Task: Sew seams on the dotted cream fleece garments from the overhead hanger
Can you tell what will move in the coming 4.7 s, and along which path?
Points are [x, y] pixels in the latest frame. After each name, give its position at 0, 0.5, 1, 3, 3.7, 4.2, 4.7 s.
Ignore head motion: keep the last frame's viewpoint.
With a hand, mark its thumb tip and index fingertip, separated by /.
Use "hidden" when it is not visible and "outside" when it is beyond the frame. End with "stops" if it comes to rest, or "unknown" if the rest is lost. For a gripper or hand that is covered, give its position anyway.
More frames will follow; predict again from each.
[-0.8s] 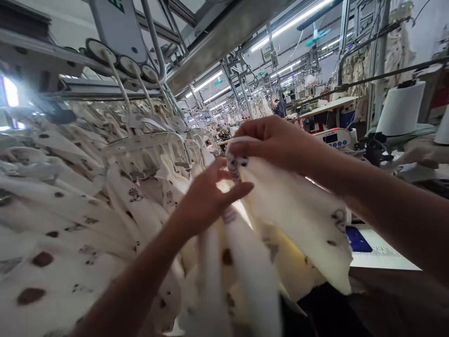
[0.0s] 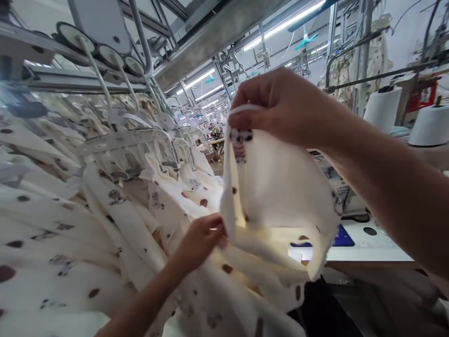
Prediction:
dotted cream fleece garment: [260, 234] [225, 215] [243, 221] [236, 219] [241, 208] [240, 209] [243, 204]
left hand: [228, 228]/[230, 234] [192, 159]/[194, 163] [212, 186]/[212, 188] [226, 167]/[223, 165] [286, 195]/[280, 203] [281, 201]/[277, 208] [289, 206]/[289, 199]

